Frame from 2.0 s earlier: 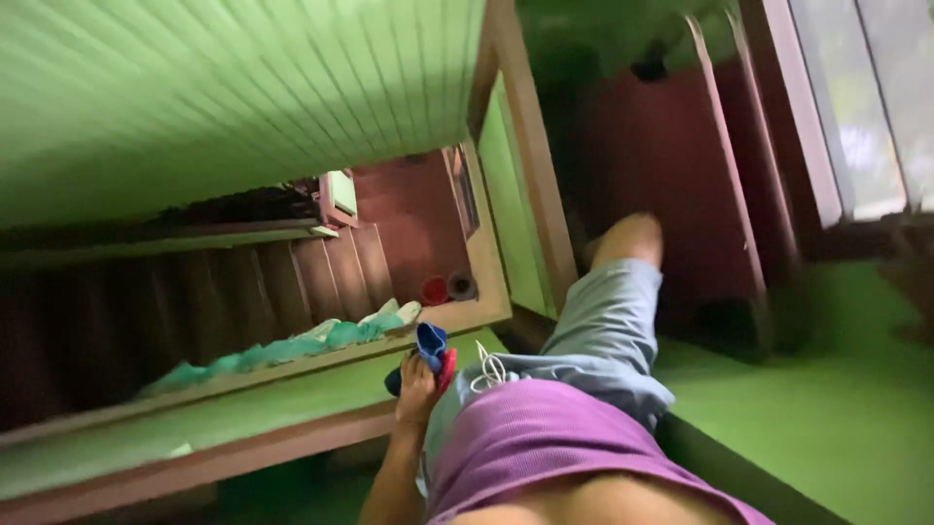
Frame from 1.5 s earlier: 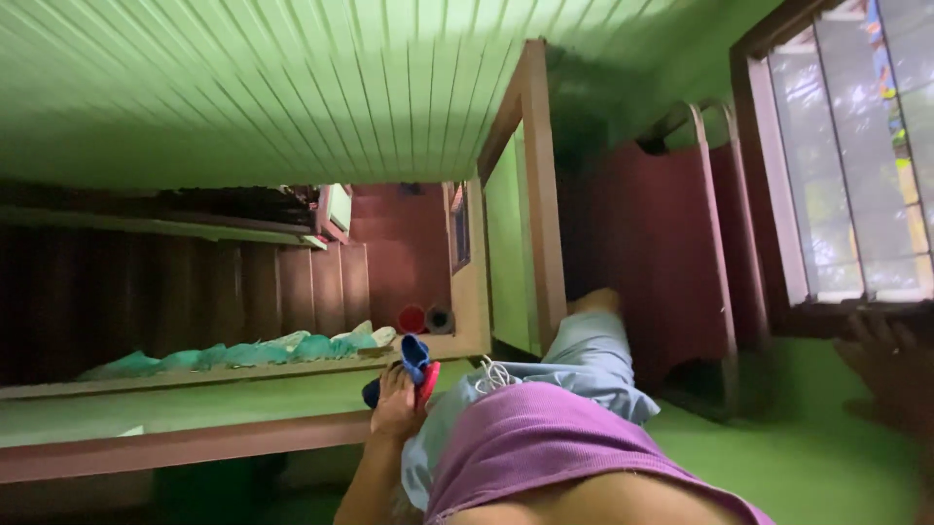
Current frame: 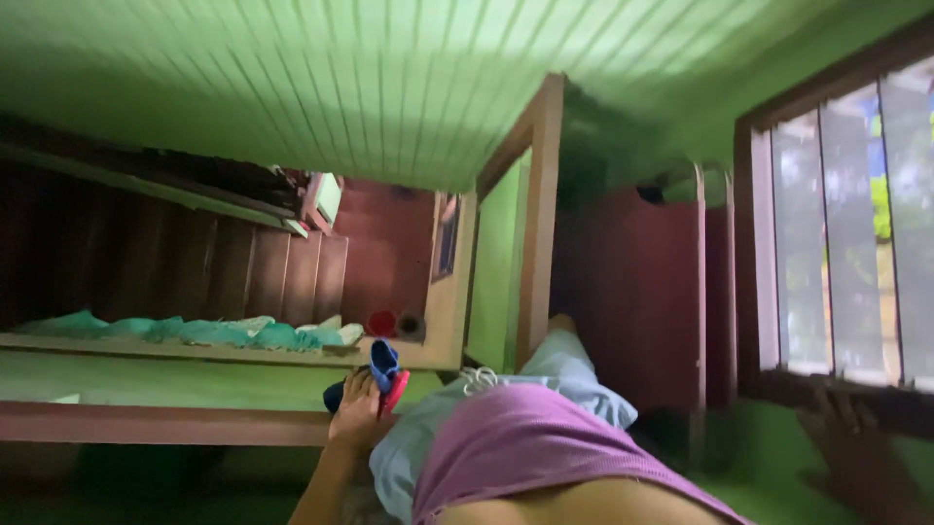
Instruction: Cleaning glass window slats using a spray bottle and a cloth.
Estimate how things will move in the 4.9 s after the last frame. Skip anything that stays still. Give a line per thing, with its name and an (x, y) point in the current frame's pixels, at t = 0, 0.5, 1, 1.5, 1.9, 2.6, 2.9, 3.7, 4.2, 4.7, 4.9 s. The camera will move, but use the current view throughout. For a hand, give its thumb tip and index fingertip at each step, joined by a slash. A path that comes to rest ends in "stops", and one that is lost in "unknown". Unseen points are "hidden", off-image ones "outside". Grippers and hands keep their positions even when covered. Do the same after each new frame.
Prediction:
blue cloth: (378, 365) (383, 363) (382, 333) (409, 306) (439, 292) (421, 310) (485, 239) (613, 209) (597, 212) (584, 212) (586, 209)
pink spray bottle: (394, 391) (396, 393) (391, 363) (415, 337) (442, 324) (429, 340) (486, 269) (610, 240) (592, 241) (580, 239) (584, 236)
left hand: (398, 406)/(392, 367) (395, 407)/(385, 368) (406, 364)/(384, 343) (429, 341)/(415, 340) (459, 325)/(443, 309) (445, 339)/(431, 328) (499, 275)/(492, 257) (602, 238)/(614, 214) (579, 233)/(596, 218) (568, 234)/(585, 216) (571, 230)/(587, 214)
right hand: (804, 475)/(802, 407) (790, 465)/(791, 414) (676, 328)/(718, 305) (702, 337)/(727, 325) (699, 329)/(728, 321) (690, 313)/(724, 292) (568, 277)/(591, 260) (497, 279)/(506, 268) (519, 269)/(534, 262) (576, 260)/(582, 259) (725, 233)/(730, 224)

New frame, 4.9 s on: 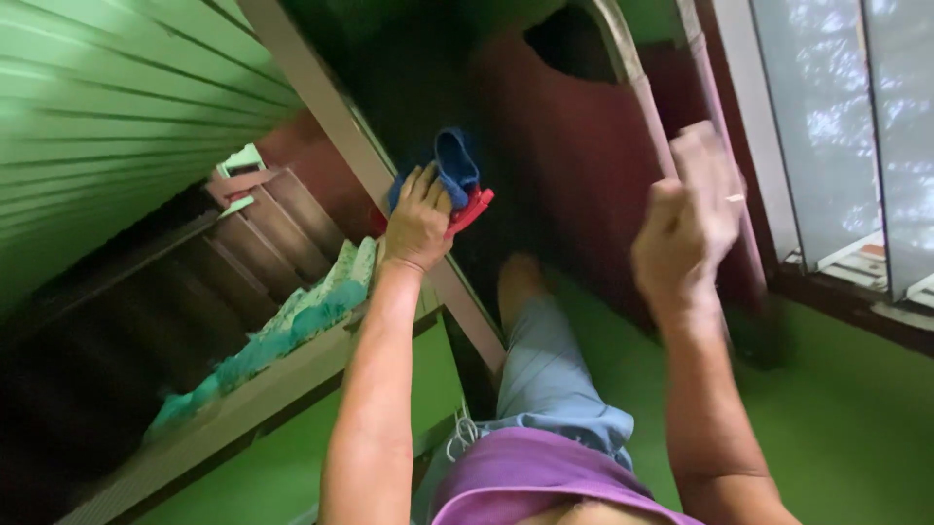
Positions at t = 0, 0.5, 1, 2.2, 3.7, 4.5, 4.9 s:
pink spray bottle: (470, 213) (471, 212) (471, 209) (461, 218) (449, 229) (453, 236) (456, 233)
left hand: (450, 212)/(454, 180) (449, 214)/(452, 180) (447, 215)/(451, 181) (446, 231)/(446, 191) (444, 243)/(450, 188) (454, 241)/(458, 195) (452, 235)/(455, 193)
right hand: (659, 183)/(662, 163) (735, 88)/(767, 79) (748, 79)/(787, 86) (710, 88)/(790, 70) unknown

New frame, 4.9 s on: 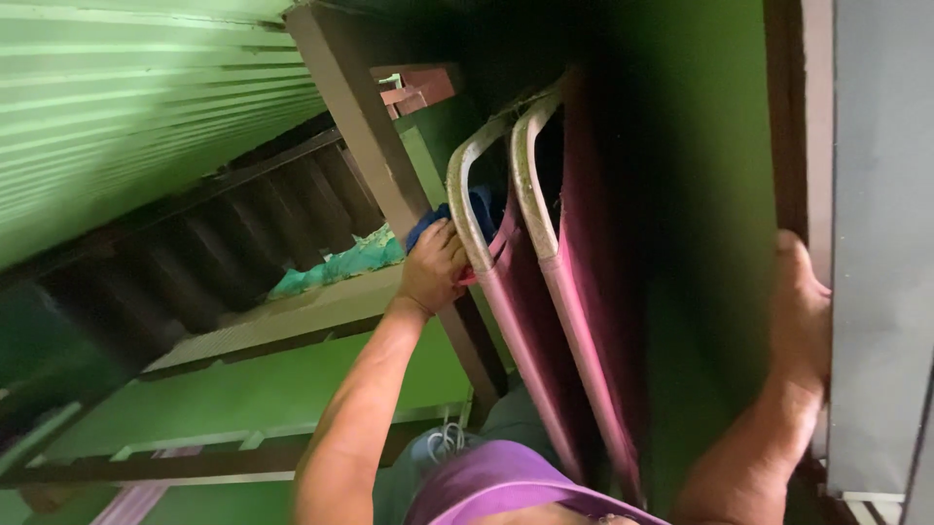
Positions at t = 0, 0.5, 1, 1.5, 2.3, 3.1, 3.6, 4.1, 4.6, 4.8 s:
blue cloth: (464, 216) (458, 223) (467, 219) (481, 222) (553, 235) (587, 211) (592, 226) (592, 243) (587, 226) (583, 234)
pink spray bottle: (468, 277) (476, 270) (482, 260) (494, 262) (567, 271) (602, 241) (609, 253) (607, 263) (604, 245) (602, 253)
folded maroon cot with metal frame: (552, 299) (552, 299) (552, 299) (552, 299) (664, 290) (671, 292) (673, 324) (671, 344) (673, 344) (665, 353)
left hand: (468, 276)/(478, 240) (465, 270)/(467, 244) (464, 262)/(467, 238) (475, 270)/(478, 239) (559, 288)/(548, 268) (607, 271)/(589, 248) (616, 278)/(596, 250) (619, 291)/(595, 263) (621, 267)/(597, 249) (622, 274)/(598, 258)
right hand: (793, 253)/(834, 271) (794, 228)/(844, 245) (782, 215)/(846, 212) (765, 184)/(825, 180) (799, 182)/(811, 136) (784, 183)/(842, 132) (782, 187)/(846, 138) (782, 188)/(852, 132) (783, 190)/(824, 127) (780, 186)/(825, 130)

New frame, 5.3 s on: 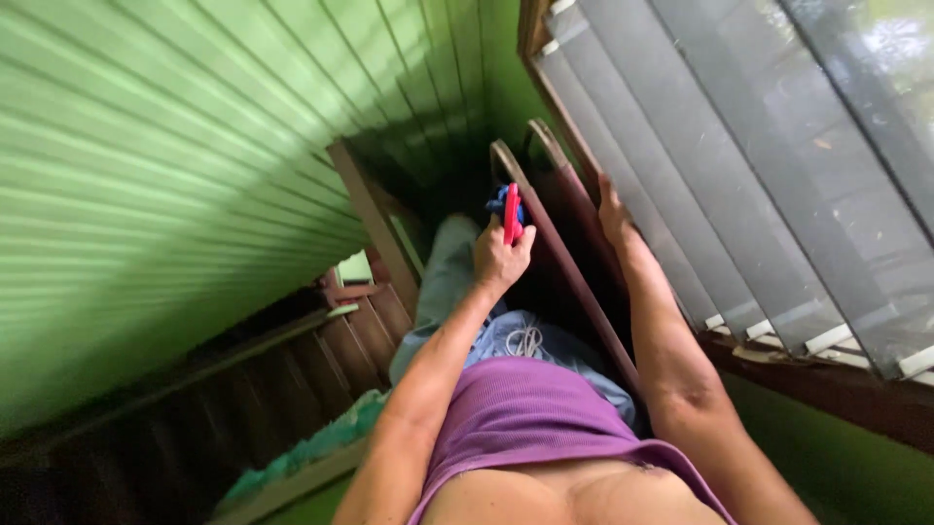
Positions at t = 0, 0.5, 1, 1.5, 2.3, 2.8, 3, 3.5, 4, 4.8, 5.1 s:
blue cloth: (502, 206) (493, 184) (477, 146) (521, 130) (520, 160) (496, 157) (502, 154) (490, 157) (575, 104) (489, 58) (444, 45)
pink spray bottle: (512, 216) (500, 198) (479, 170) (513, 146) (608, 243) (644, 283) (640, 284) (628, 261) (653, 312) (657, 303) (657, 297)
folded maroon cot with metal frame: (576, 262) (567, 221) (570, 184) (579, 129) stops
left hand: (533, 227)/(513, 212) (519, 210)/(503, 205) (494, 177)/(480, 158) (525, 144)/(514, 118) (505, 145)/(516, 138) (494, 143)/(505, 128) (498, 147)/(507, 135) (488, 142)/(493, 130) (595, 160)/(619, 115) (461, 58)/(457, 40) (442, 17)/(446, 4)
right hand: (602, 178)/(631, 164) (588, 207)/(621, 192) (585, 222)/(598, 192) (504, 188)/(540, 110) (598, 221)/(610, 195) (646, 247)/(645, 240) (641, 241)/(644, 241) (622, 223)/(622, 221) (648, 275)/(646, 268) (659, 265)/(655, 261) (660, 262)/(657, 259)

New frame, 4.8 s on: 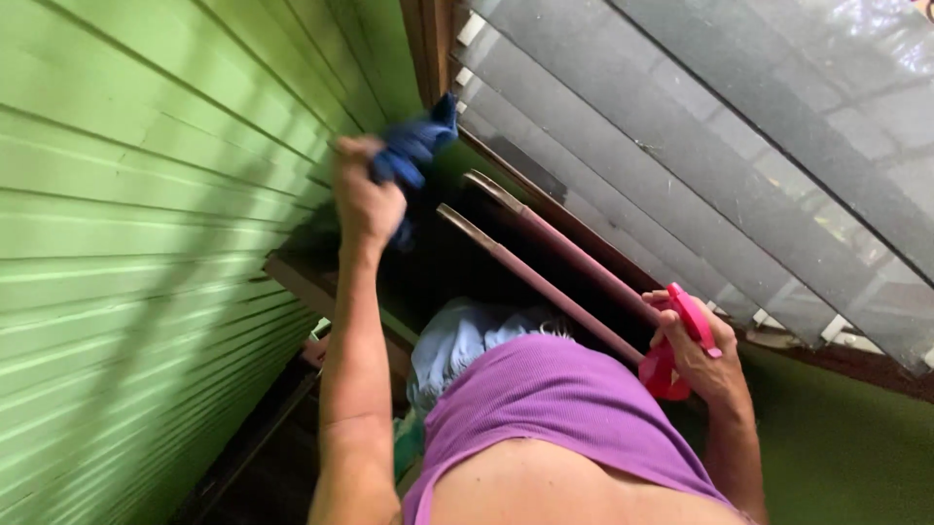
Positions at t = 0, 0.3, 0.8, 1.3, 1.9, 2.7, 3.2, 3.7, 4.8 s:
blue cloth: (409, 153) (357, 162) (427, 247) (511, 282) (510, 251) (631, 253) (494, 151) (429, 168) (507, 163)
pink spray bottle: (677, 347) (674, 341) (676, 344) (594, 310) (659, 326) (721, 383) (701, 369) (703, 356) (738, 395)
left hand: (379, 165)/(367, 148) (344, 137)/(341, 119) (411, 228)/(394, 217) (517, 255)/(514, 234) (504, 244)/(505, 230) (606, 254)/(604, 251) (574, 188)/(579, 161) (440, 187)/(440, 159) (549, 208)/(548, 212)
right hand: (665, 312)/(655, 300) (665, 309)/(656, 296) (657, 298)/(646, 286) (565, 295)/(544, 290) (638, 297)/(611, 272) (717, 344)/(687, 334) (703, 330)/(674, 319) (703, 324)/(674, 311) (750, 363)/(716, 347)

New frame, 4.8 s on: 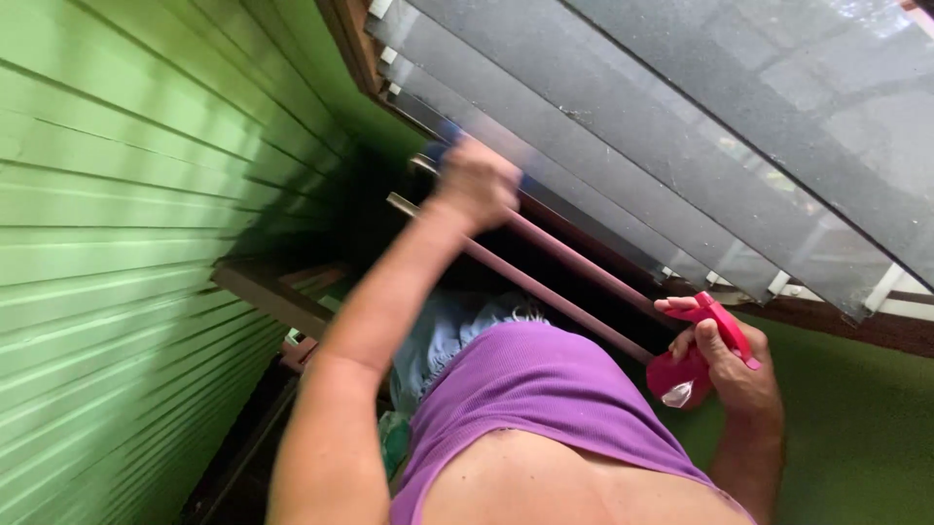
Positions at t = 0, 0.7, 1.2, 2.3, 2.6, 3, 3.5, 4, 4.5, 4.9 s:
blue cloth: (450, 143) (555, 200) (438, 164) (521, 206) (550, 223) (441, 147) (538, 217) (560, 235) (601, 265) (417, 135)
pink spray bottle: (695, 353) (685, 351) (663, 316) (630, 325) (622, 326) (622, 324) (621, 319) (631, 333) (653, 335) (655, 333)
left hand: (498, 185)/(497, 190) (600, 237)/(604, 234) (443, 165)/(429, 156) (487, 177)/(506, 196) (514, 181)/(523, 188) (377, 117)/(400, 100) (496, 165)/(522, 160) (520, 187)/(548, 181) (563, 217)/(598, 237) (444, 154)/(420, 135)
right hand: (703, 320)/(672, 308) (690, 313)/(662, 301) (660, 280)/(636, 272) (599, 310)/(597, 305) (595, 316)/(594, 298) (596, 314)/(597, 296) (596, 313)/(597, 290) (605, 322)/(607, 299) (631, 322)/(625, 306) (636, 306)/(625, 291)

